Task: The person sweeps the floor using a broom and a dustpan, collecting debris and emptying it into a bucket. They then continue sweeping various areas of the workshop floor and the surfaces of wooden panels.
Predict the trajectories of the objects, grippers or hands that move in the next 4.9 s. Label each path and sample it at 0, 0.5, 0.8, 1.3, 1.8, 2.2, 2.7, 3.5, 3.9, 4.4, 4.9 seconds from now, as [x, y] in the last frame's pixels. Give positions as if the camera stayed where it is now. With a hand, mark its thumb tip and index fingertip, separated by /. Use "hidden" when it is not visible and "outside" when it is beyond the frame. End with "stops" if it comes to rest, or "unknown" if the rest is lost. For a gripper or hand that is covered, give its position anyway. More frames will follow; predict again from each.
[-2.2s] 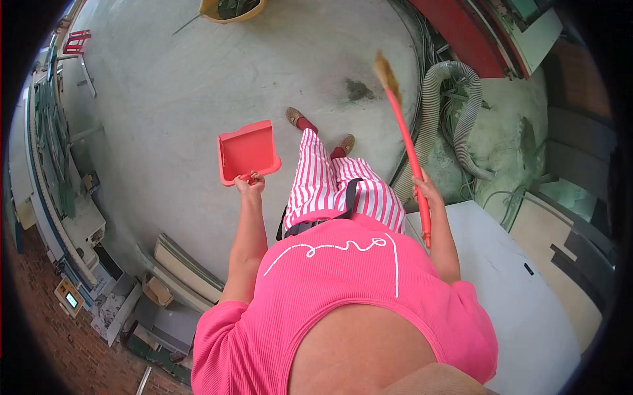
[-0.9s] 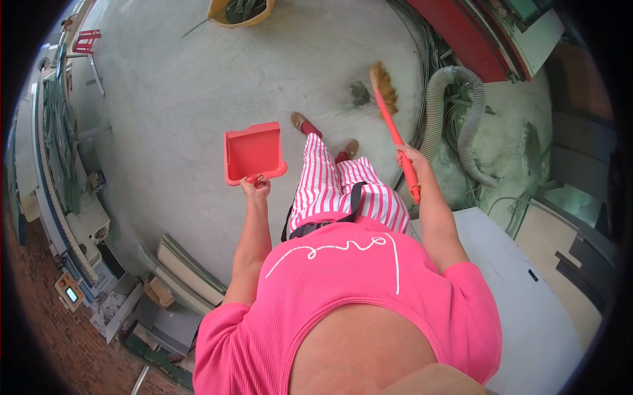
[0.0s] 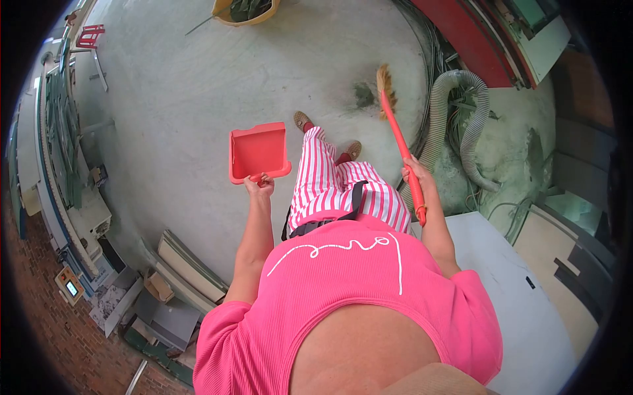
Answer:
red plastic dustpan: [259, 153] [251, 120] [240, 78] [276, 36] [290, 45] [274, 46] [295, 60] [318, 105] [325, 104] [332, 98] [340, 94]
red-handled straw broom: [399, 138] [383, 67] [367, 77] [354, 113] [347, 100] [354, 123] [401, 130] [391, 109] [386, 103] [384, 100] [373, 112]
left hand: [251, 175]/[261, 173] [242, 136]/[250, 136] [223, 96]/[233, 99] [256, 46]/[262, 52] [266, 50]/[272, 57] [258, 54]/[261, 59] [275, 74]/[280, 78] [308, 121]/[310, 123] [318, 116]/[320, 118] [327, 110]/[329, 112] [333, 104]/[335, 107]
right hand: [404, 159]/[404, 154] [391, 76]/[386, 82] [370, 89]/[366, 92] [357, 135]/[349, 138] [347, 118]/[341, 120] [351, 144]/[350, 142] [392, 154]/[398, 149] [392, 149]/[400, 140] [381, 133]/[391, 128] [379, 131]/[389, 126] [379, 141]/[384, 140]

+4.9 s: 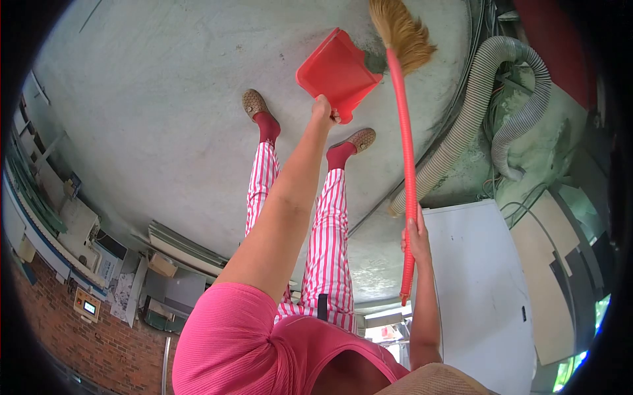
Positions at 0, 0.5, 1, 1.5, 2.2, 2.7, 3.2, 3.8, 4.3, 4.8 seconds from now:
red plastic dustpan: [338, 75] [332, 80] [323, 91] [316, 94] [302, 101] [304, 108] [298, 111] [292, 112] [201, 107] hidden
red-handled straw broom: [407, 138] [382, 161] [423, 146] [366, 174] [359, 179] [401, 161] [336, 194] [336, 189] [419, 241] [281, 327]
left hand: [325, 97]/[330, 103] [325, 99]/[328, 105] [310, 117]/[314, 120] [300, 113]/[306, 118] [290, 125]/[296, 131] [287, 134]/[294, 140] [284, 134]/[292, 141] [283, 138]/[290, 144] [201, 151]/[213, 157] unknown
right hand: [413, 220]/[420, 206] [424, 263]/[426, 245] [435, 233]/[441, 211] [410, 294]/[413, 272] [390, 266]/[394, 249] [409, 263]/[419, 238] [377, 303]/[382, 278] [362, 275]/[370, 257] [368, 374]/[374, 361] outside/[314, 385]

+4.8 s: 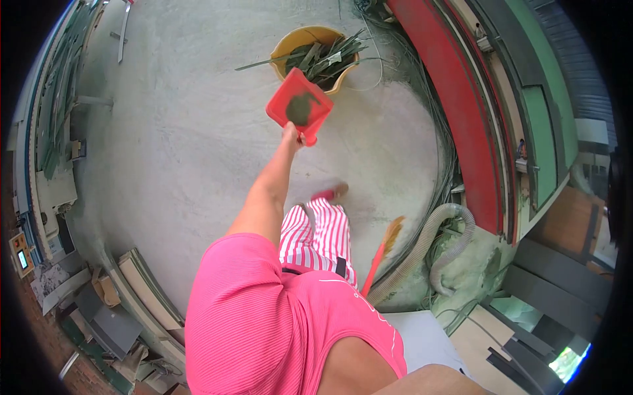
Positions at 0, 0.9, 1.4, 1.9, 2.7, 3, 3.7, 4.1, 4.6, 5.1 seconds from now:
red plastic dustpan: [300, 106] [313, 50] [316, 46] [319, 47] [341, 59] [352, 100] [396, 123] [379, 106] [375, 93] [385, 108]
red-handled straw broom: [378, 259] [382, 114] [389, 114] [393, 124] [388, 177] [377, 222] [284, 243] [377, 239] [381, 255] [320, 245]
left hand: [292, 123]/[298, 127] [318, 66]/[308, 66] [314, 66]/[306, 61] [318, 70]/[308, 63] [330, 73]/[326, 63] [336, 79]/[335, 88] [382, 102]/[376, 108] [365, 81]/[361, 87] [361, 72]/[359, 75] [372, 82]/[367, 90]
right hand: [368, 306]/[370, 304] [383, 172]/[385, 174] [385, 162]/[384, 166] [384, 176]/[384, 180] [362, 240]/[360, 244] [325, 254]/[321, 257] [282, 241]/[276, 240] [380, 228]/[377, 228] [366, 246]/[359, 246] [328, 235]/[324, 237]

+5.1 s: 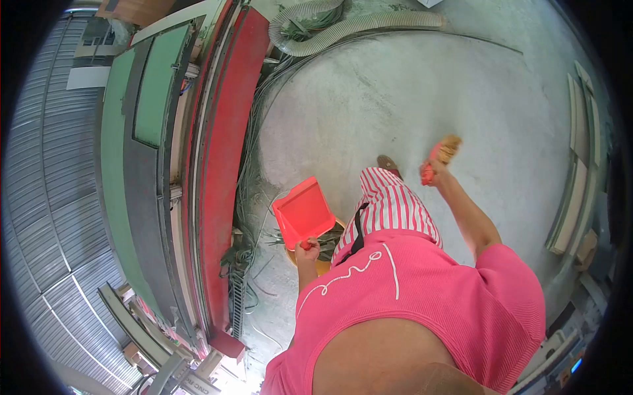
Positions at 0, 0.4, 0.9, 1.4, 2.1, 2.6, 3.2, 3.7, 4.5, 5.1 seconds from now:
red plastic dustpan: [304, 213] [315, 217] [339, 141] [361, 85] [370, 146] [366, 157] [362, 148] [374, 177] [380, 175] [363, 150]
red-handled straw broom: [435, 161] [382, 122] [504, 115] [529, 74] [427, 24] [440, 31] [508, 61] [450, 30] [405, 25] [417, 34]
left hand: [300, 240]/[308, 237] [310, 237]/[312, 237] [331, 166]/[339, 166] [358, 114]/[368, 113] [374, 171]/[376, 170] [372, 181]/[374, 182] [365, 176]/[372, 170] [384, 196]/[383, 198] [389, 197]/[387, 199] [374, 181]/[377, 182]
right hand: [423, 162]/[427, 164] [388, 137]/[393, 141] [502, 135]/[502, 138] [522, 74]/[521, 71] [430, 38]/[431, 41] [465, 47]/[460, 46] [508, 69]/[510, 71] [439, 40]/[440, 40] [417, 39]/[418, 41] [440, 45]/[436, 46]

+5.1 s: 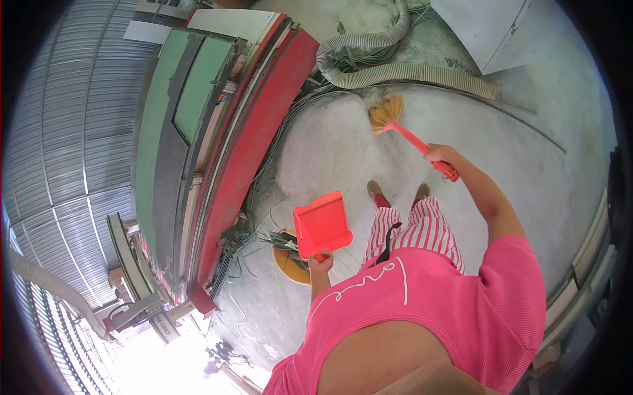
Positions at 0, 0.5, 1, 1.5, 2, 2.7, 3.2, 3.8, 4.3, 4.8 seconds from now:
red plastic dustpan: [322, 225] [328, 243] [322, 223] [319, 245] [310, 251] [281, 252] [273, 217] [284, 222] [281, 231] [288, 218]
red-handled straw broom: [412, 139] [463, 178] [432, 181] [389, 171] [304, 192] [307, 138] [343, 144] [313, 172] [335, 153] [378, 135]
left hand: [318, 252]/[322, 252] [324, 257]/[325, 259] [319, 246]/[324, 245] [321, 266]/[325, 264] [304, 263]/[306, 258] [278, 263]/[280, 261] [271, 236]/[273, 237] [278, 238]/[282, 237] [277, 247]/[279, 247] [281, 236]/[287, 236]
right hand: [429, 160]/[428, 157] [478, 213]/[477, 215] [443, 196]/[449, 203] [411, 196]/[416, 196] [333, 205]/[334, 203] [316, 144]/[321, 147] [363, 153]/[363, 158] [335, 179]/[340, 185] [355, 157]/[356, 161] [399, 147]/[398, 150]

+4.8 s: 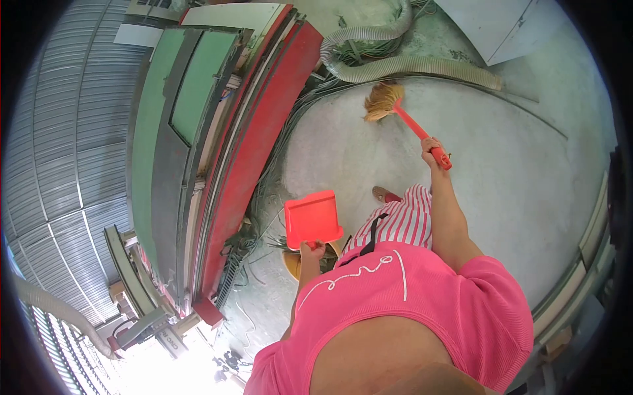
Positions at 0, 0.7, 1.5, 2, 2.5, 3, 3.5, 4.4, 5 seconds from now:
red plastic dustpan: [313, 219] [348, 207] [367, 242] [366, 256] [374, 264] [370, 265] [370, 264] [380, 307] [384, 289]
red-handled straw broom: [412, 124] [458, 162] [459, 131] [424, 141] [441, 144] [427, 186] [466, 211] [417, 243] [425, 218]
left hand: [306, 240]/[313, 240] [337, 229]/[344, 230] [363, 264]/[370, 262] [365, 276]/[369, 273] [375, 281]/[380, 278] [371, 279]/[377, 275] [372, 280]/[378, 278] [383, 317]/[388, 315] [397, 303]/[398, 298]
right hand: [434, 137]/[434, 139] [489, 186]/[490, 194] [469, 150]/[467, 148] [445, 149]/[446, 147] [465, 156]/[465, 155] [450, 194]/[448, 191] [487, 227]/[489, 231] [446, 255]/[450, 254] [458, 207]/[455, 202]

